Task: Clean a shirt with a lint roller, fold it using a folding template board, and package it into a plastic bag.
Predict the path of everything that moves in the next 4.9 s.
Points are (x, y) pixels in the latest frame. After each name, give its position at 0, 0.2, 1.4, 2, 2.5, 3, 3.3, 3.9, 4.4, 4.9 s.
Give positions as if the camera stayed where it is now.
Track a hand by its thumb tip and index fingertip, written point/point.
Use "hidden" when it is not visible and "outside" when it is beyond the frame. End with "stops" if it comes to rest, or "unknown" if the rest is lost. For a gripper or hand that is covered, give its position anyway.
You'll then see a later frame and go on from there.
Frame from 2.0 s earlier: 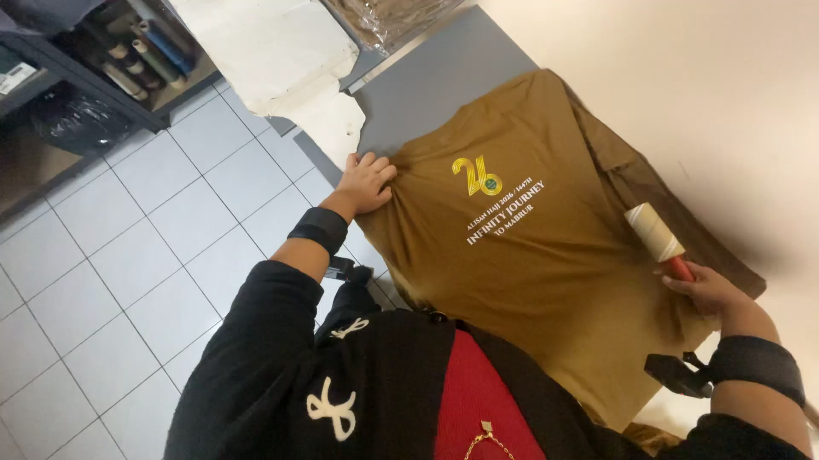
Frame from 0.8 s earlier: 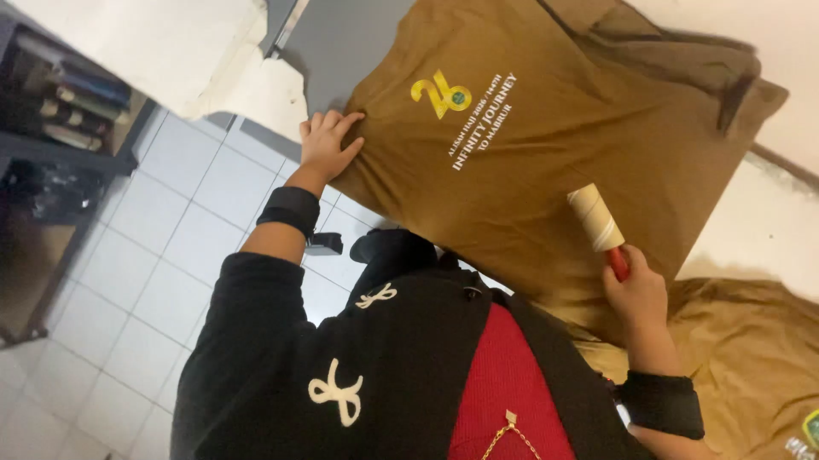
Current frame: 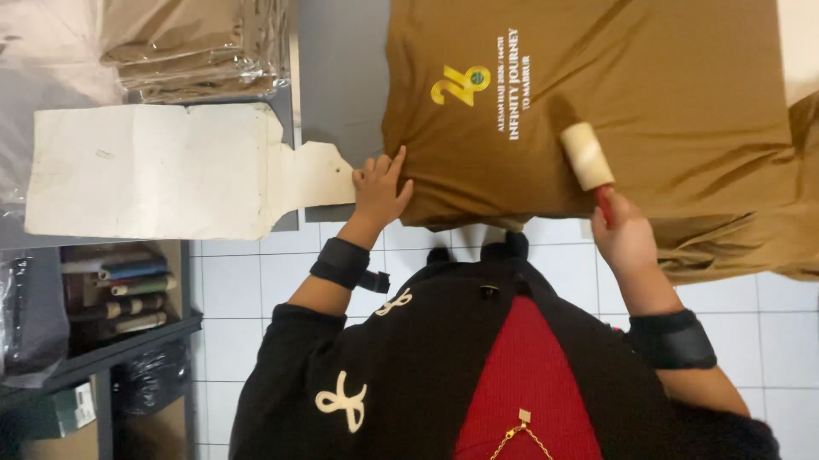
lint roller with red handle: (590, 166) (540, 165) (665, 150) (808, 170) (789, 143) (508, 142) (541, 72) (622, 53) (592, 67) (743, 72)
brown long-sleeve printed shirt: (576, 102) (597, 117) (572, 103) (559, 106) (568, 102) (586, 94) stops
left hand: (409, 185)/(400, 149) (426, 172)/(416, 140) (416, 189)/(397, 161) (428, 174)/(403, 167) (418, 175)/(395, 156) (418, 163)/(391, 123) (422, 161)/(392, 122) (417, 160)/(389, 121) (413, 164)/(391, 123) (419, 169)/(400, 129)
right hand: (595, 210)/(603, 195) (560, 207)/(563, 189) (680, 191)/(690, 177) (752, 188)/(759, 210) (764, 186)/(784, 187) (549, 166)/(533, 149) (547, 115)/(554, 92) (620, 94)/(638, 75) (606, 113)/(603, 95) (695, 123)/(740, 89)

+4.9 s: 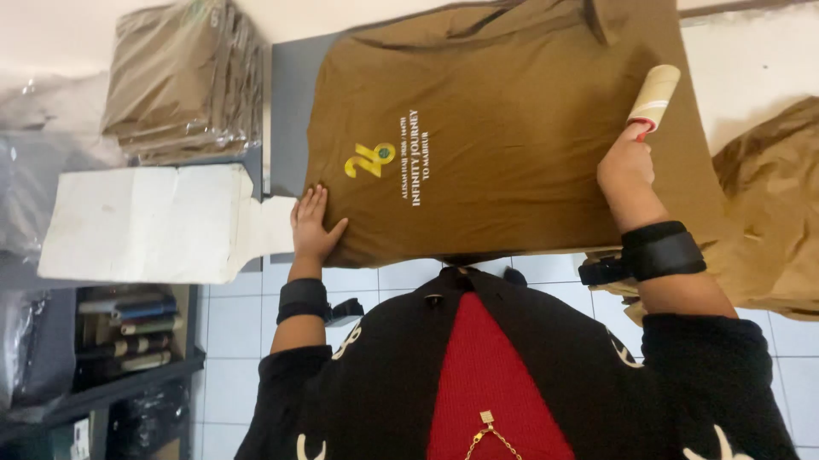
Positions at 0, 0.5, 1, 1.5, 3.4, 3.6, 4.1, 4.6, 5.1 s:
lint roller with red handle: (651, 105) (370, 164) (435, 128) (611, 128) hidden hidden (719, 179) stops
white folding template board: (154, 224) (154, 224) (154, 224) (154, 224) (255, 252) (241, 266) (362, 199) (468, 244) (511, 205)
left hand: (346, 221)/(323, 187) (348, 224)/(329, 190) (346, 226)/(326, 192) (345, 223)/(328, 190) (301, 281)/(303, 271) (276, 271)/(272, 264) (446, 207)/(446, 209) (399, 280)/(391, 245) (365, 280)/(332, 244)
right hand: (616, 156)/(652, 121) (425, 186)/(401, 172) (475, 165)/(472, 138) (620, 179)/(636, 159) (734, 120)/(739, 95) (753, 175)/(757, 152) (654, 210)/(652, 194) (641, 232)/(635, 225) (716, 199)/(713, 183)

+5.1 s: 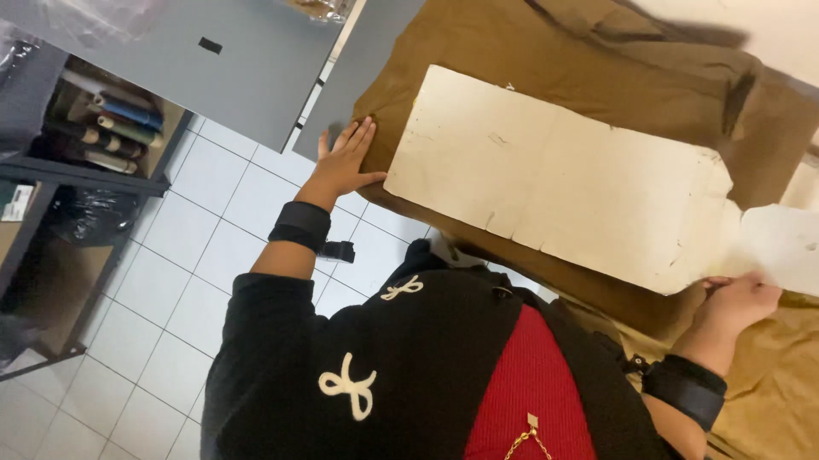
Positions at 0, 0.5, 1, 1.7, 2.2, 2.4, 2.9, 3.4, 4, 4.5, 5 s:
brown long-sleeve printed shirt: (589, 128) (589, 128) (589, 128) (589, 128) (589, 128) (589, 128) (589, 128) (589, 128) (550, 211) (480, 243) (527, 193)
white folding template board: (569, 181) (569, 140) (575, 125) (593, 132) (578, 127) (571, 133) (538, 104) stops
left hand: (387, 179)/(371, 124) (396, 152)/(383, 98) (402, 124)/(396, 106) (411, 134)/(400, 104) (415, 133)/(406, 105) (413, 133)/(409, 106) (414, 133)/(407, 102) (404, 108)/(400, 80) (369, 207)/(365, 191) (287, 229)/(292, 234) (312, 6)/(345, 2)
right hand: (756, 272)/(763, 257) (702, 237)/(746, 231) (627, 240)/(649, 222) (655, 229)/(667, 220) (660, 236)/(665, 227) (645, 241)/(659, 238) (652, 234)/(669, 227) (640, 219)/(652, 213) (672, 323)/(679, 324) (664, 343)/(697, 330) (765, 237)/(788, 232)

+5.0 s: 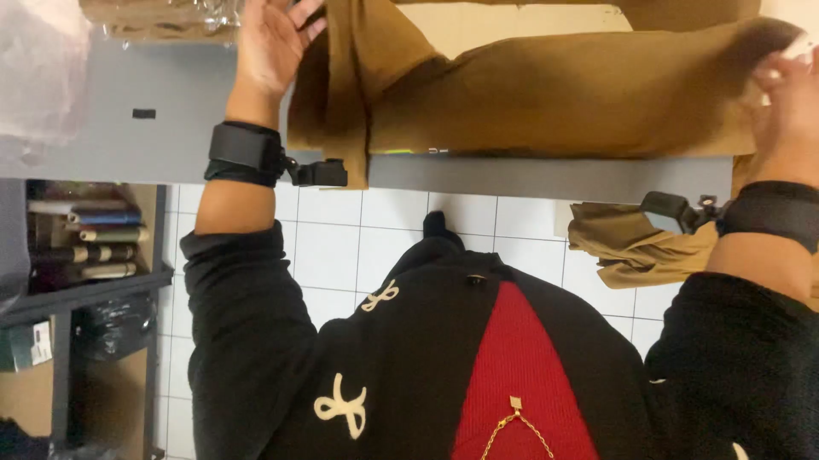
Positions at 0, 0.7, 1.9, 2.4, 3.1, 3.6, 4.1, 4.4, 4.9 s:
brown long-sleeve printed shirt: (537, 89) (539, 63) (507, 36) (498, 46) (494, 63) (503, 62) (502, 56) (501, 53) (512, 53)
left hand: outside (365, 154)/(342, 161) (374, 111)/(357, 63) (375, 119)/(363, 69) (361, 122)/(344, 92) (361, 131)/(338, 104) (362, 126)/(339, 101) (361, 128)/(337, 102) (345, 131)/(322, 106)
right hand: (776, 62)/(796, 49) (661, 110)/(690, 83) (587, 23)/outside outside (630, 145)/(635, 136) (589, 111)/(598, 103) (613, 80)/(621, 73) (659, 80)/(699, 52) (639, 144)/(672, 111)

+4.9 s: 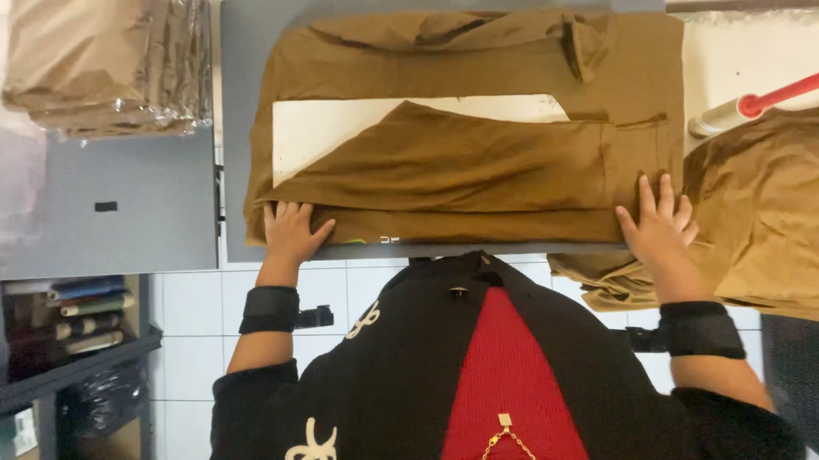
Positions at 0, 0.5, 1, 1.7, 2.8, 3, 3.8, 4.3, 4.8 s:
brown long-sleeve printed shirt: (467, 141) (467, 141) (487, 133) (495, 91) (450, 139) (457, 136) (482, 136) (457, 127) (447, 122)
left hand: (333, 219)/(309, 197) (382, 90)/(375, 71) (537, 5)/outside outside (327, 332)/(309, 329) (275, 269)/(263, 258) (318, 88)/(326, 91) (272, 115)/(281, 117) (285, 132)/(300, 121)
right hand: (621, 207)/(646, 174) (635, 147)/(639, 116) (653, 50)/(651, 4) (664, 18)/(668, 8) (603, 160)/(607, 153) (603, 163)/(606, 153) (339, 206)/(364, 202) (333, 215)/(334, 197) (362, 218)/(354, 210)

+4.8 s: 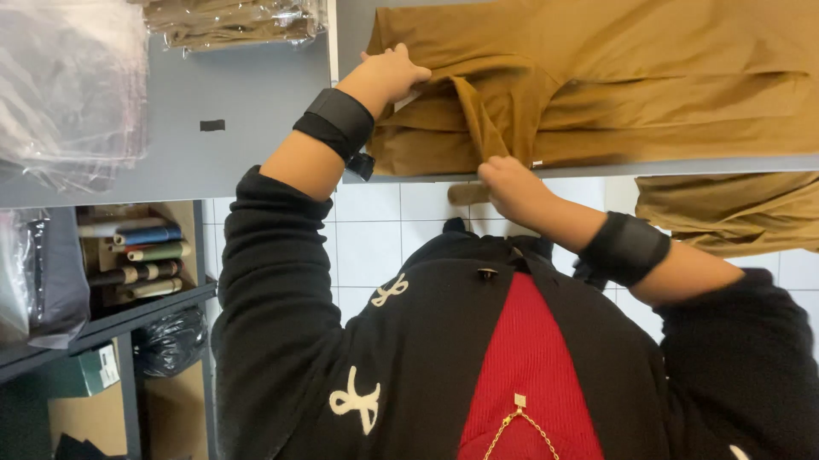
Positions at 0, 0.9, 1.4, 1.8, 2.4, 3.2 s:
brown long-sleeve printed shirt: (601, 83) (618, 92) (612, 96) (604, 107) (642, 90) (636, 97)
left hand: (409, 92)/(423, 80) (387, 100)/(416, 86) (401, 87)/(414, 84) (419, 123)/(438, 113) (439, 134)/(454, 82) (441, 141)/(414, 111)
right hand: (496, 192)/(488, 183) (546, 242)/(548, 225) (663, 321)/(644, 304) (710, 325)/(701, 314) outside outside

